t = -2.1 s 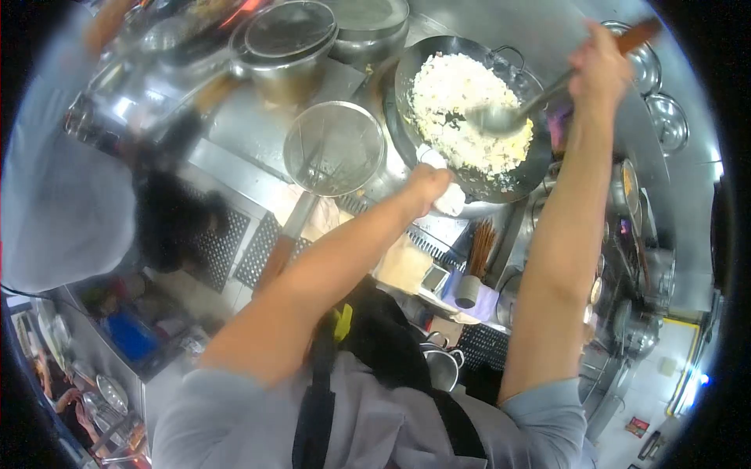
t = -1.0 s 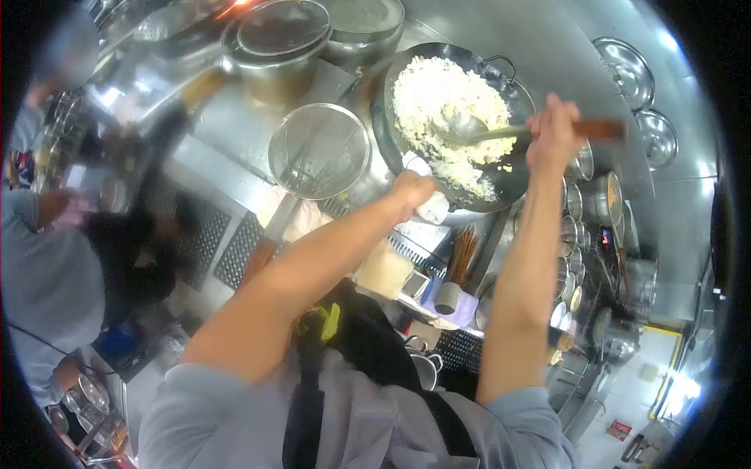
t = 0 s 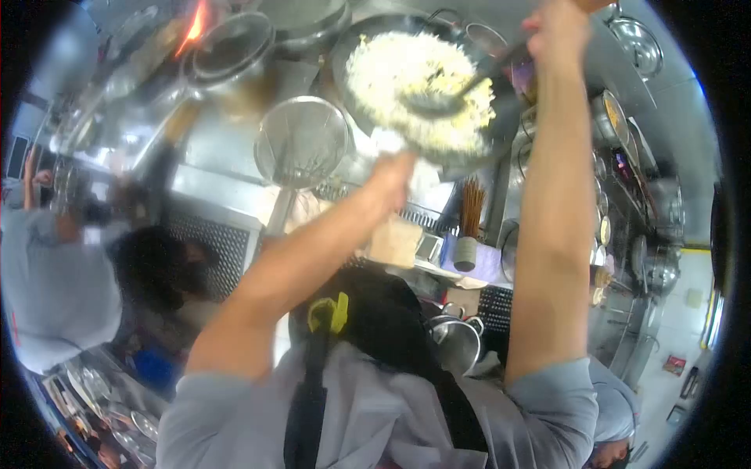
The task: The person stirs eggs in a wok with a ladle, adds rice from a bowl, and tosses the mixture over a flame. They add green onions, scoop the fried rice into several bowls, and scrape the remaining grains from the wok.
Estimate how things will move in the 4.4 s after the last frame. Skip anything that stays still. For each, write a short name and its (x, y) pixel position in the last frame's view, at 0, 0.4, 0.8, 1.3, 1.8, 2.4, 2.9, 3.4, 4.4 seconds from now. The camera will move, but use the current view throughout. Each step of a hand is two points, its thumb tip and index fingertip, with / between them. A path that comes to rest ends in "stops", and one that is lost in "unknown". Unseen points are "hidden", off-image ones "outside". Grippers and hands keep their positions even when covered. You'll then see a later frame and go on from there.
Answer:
black wok: (425, 91) (403, 131) (414, 122) (408, 128) (418, 89) (421, 81) (418, 77) (421, 77) (430, 71)
steel ladle with wooden handle: (493, 68) (512, 50) (514, 57) (536, 108) (520, 64) (459, 18) (476, 55) (451, 36) (497, 43)
white cloth: (413, 174) (389, 247) (389, 231) (417, 221) (410, 160) (410, 151) stops
left hand: (415, 159)/(418, 159) (407, 221)/(412, 226) (399, 210)/(405, 209) (413, 192)/(419, 190) (407, 148)/(411, 158) (406, 143)/(409, 149) (414, 139)/(418, 143) stops
right hand: (557, 12)/(553, 9) outside (579, 3)/outside (601, 13)/outside outside outside outside outside outside/(545, 2)

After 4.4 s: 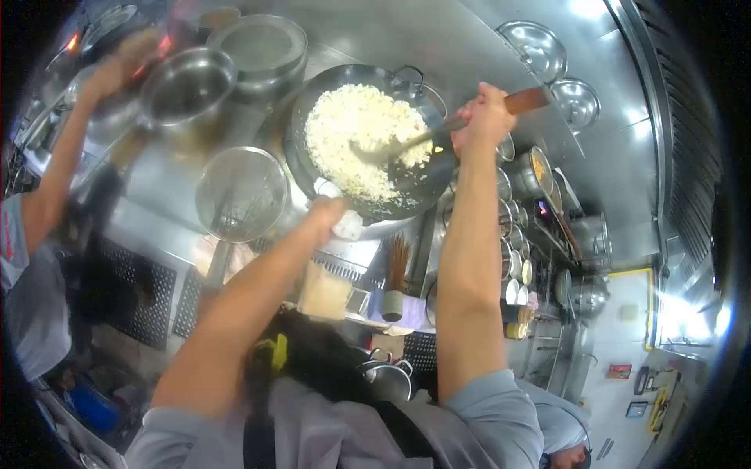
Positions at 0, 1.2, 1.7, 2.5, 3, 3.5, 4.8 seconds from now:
black wok: (373, 142) (380, 145) (364, 181) (355, 189) (359, 167) (360, 151) (365, 141)
steel ladle with wooden handle: (440, 129) (452, 133) (514, 136) (507, 169) (441, 159) (506, 142) (437, 125)
white cloth: (344, 218) (342, 219) (325, 299) (346, 290) (363, 244) (358, 222) (350, 219)
left hand: (348, 205)/(352, 210) (348, 212)/(352, 213) (339, 273)/(347, 271) (349, 262)/(350, 262) (359, 240)/(364, 243) (355, 210)/(358, 215) (354, 204)/(357, 207)
right hand: (492, 87)/(492, 93) (510, 89)/(508, 98) (568, 74)/(562, 86) (575, 84)/(570, 95) (515, 75)/(516, 91) (627, 66)/(623, 75) (451, 61)/(464, 76)

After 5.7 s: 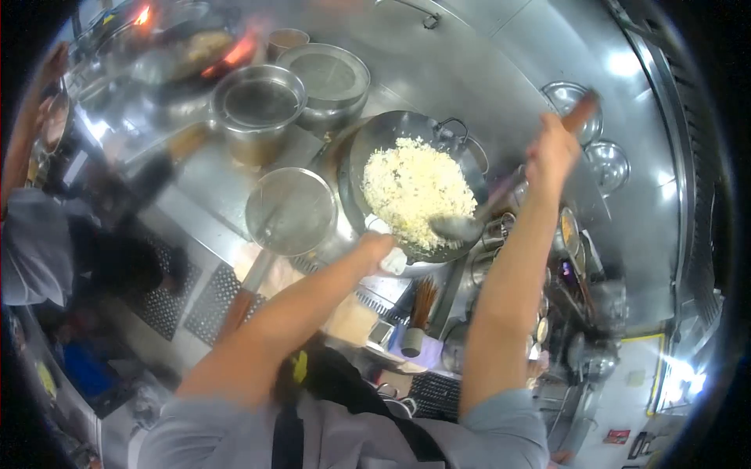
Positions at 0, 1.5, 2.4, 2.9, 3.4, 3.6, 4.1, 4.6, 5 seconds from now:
black wok: (419, 186) (407, 205) (410, 223) (418, 189) (420, 196) stops
steel ladle with wooden handle: (508, 184) (480, 212) (455, 227) (425, 267) (428, 284) (411, 247) (429, 242) (444, 251) (456, 243)
white cloth: (390, 253) (381, 280) (356, 297) (386, 249) (379, 246) (381, 245) (382, 248) stops
left hand: (396, 242)/(398, 246) (385, 274)/(386, 273) (366, 291)/(370, 290) (392, 235)/(392, 242) (385, 232)/(389, 235) (387, 234)/(390, 236) stops
right hand: (531, 119)/(532, 129) (551, 161)/(545, 170) (454, 230)/(454, 222) (411, 332)/(421, 308) (439, 348)/(448, 322) (414, 301)/(422, 276) (430, 301)/(440, 278) (441, 309)/(455, 287) (448, 298)/(463, 277)

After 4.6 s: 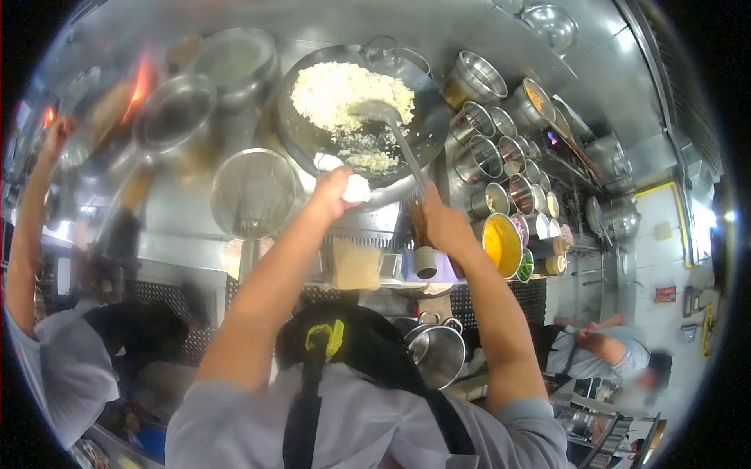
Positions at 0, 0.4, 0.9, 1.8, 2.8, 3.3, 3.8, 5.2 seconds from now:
black wok: (364, 117) (364, 115) (358, 114) (353, 146) (364, 109) (367, 108) (363, 109) (328, 114)
steel ladle with wooden handle: (408, 158) (418, 147) (376, 110) (402, 162) (416, 166) (409, 138) (380, 141) (401, 187)
white cloth: (351, 184) (351, 185) (348, 184) (341, 258) (349, 180) (349, 184) (348, 184) (310, 183)
left hand: (352, 169)/(355, 171) (352, 168)/(356, 170) (352, 168)/(356, 168) (344, 225)/(349, 226) (346, 168)/(350, 179) (344, 170)/(346, 179) (346, 171)/(346, 179) (315, 174)/(314, 172)
right hand: (432, 218)/(437, 190) (436, 204)/(441, 177) (393, 161)/(397, 136) (446, 231)/(448, 204) (451, 229)/(449, 204) (432, 181)/(422, 163) (391, 168)/(394, 153) (556, 264)/(570, 265)

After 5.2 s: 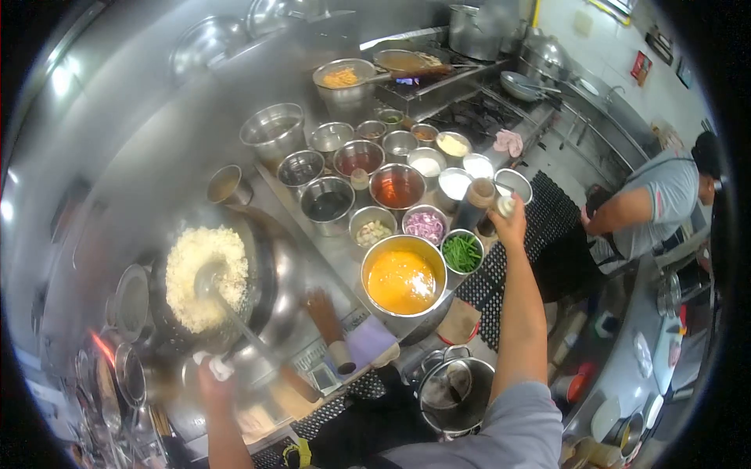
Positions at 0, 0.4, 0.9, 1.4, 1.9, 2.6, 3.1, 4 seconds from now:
white cloth: (217, 367) (218, 365) (197, 428) outside (202, 427) outside outside outside
squeeze bottle with pale cap: (500, 211) (507, 157) (187, 302) (203, 340) (514, 229) hidden hidden hidden
left hand: (214, 359)/(214, 357) (212, 353)/(216, 353) (187, 424)/(193, 413) (198, 468)/(198, 458) (209, 430)/(209, 421) outside/(211, 462) outside outside
right hand: (494, 213)/(513, 194) (486, 185)/(525, 131) (242, 284)/(209, 246) (244, 319)/(240, 257) (496, 225)/(526, 206) (384, 322)/(402, 291) outside unknown

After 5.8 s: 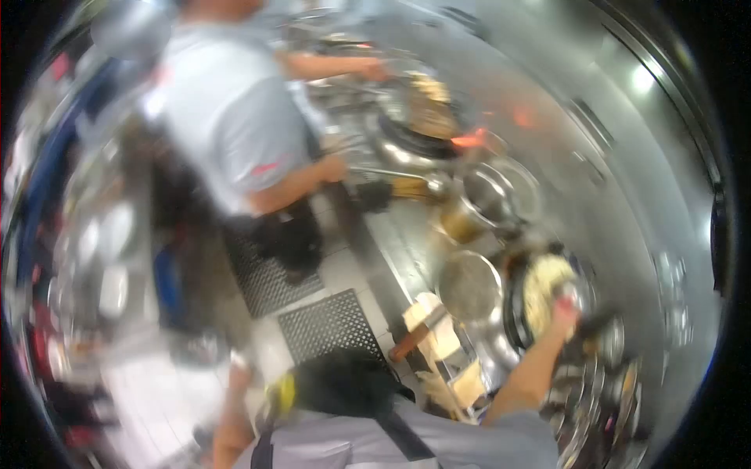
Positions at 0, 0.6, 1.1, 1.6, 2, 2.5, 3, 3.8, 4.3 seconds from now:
steel ladle with wooden handle: (534, 375) (534, 375) (534, 375) (534, 375) (534, 375) (534, 375) (534, 375) (534, 375) (552, 372)
white cloth: (239, 361) (132, 309) (116, 296) (114, 300) (115, 300) (121, 313) (123, 306) (318, 354) (507, 357)
small steel bowl for green onions: (571, 295) (381, 260) (72, 254) hidden hidden hidden hidden hidden hidden
square white bowl: (114, 290) (114, 290) (105, 292) (94, 291) (87, 291) (82, 296) (79, 287) (143, 342) hidden
left hand: (254, 368)/(251, 368) (145, 314)/(135, 311) (123, 303)/(110, 292) (122, 310)/(108, 297) (123, 312)/(107, 297) (129, 323)/(115, 308) (132, 320)/(117, 302) (320, 364)/(329, 349) (520, 342)/(516, 353)
right hand: (581, 299)/(576, 291) (411, 255)/(406, 247) (74, 265)/(76, 255) (86, 263)/(88, 246) (86, 264)/(88, 249) (100, 277)/(103, 267) (112, 275)/(103, 268) (482, 376)/(493, 363) (525, 417)/(542, 401)

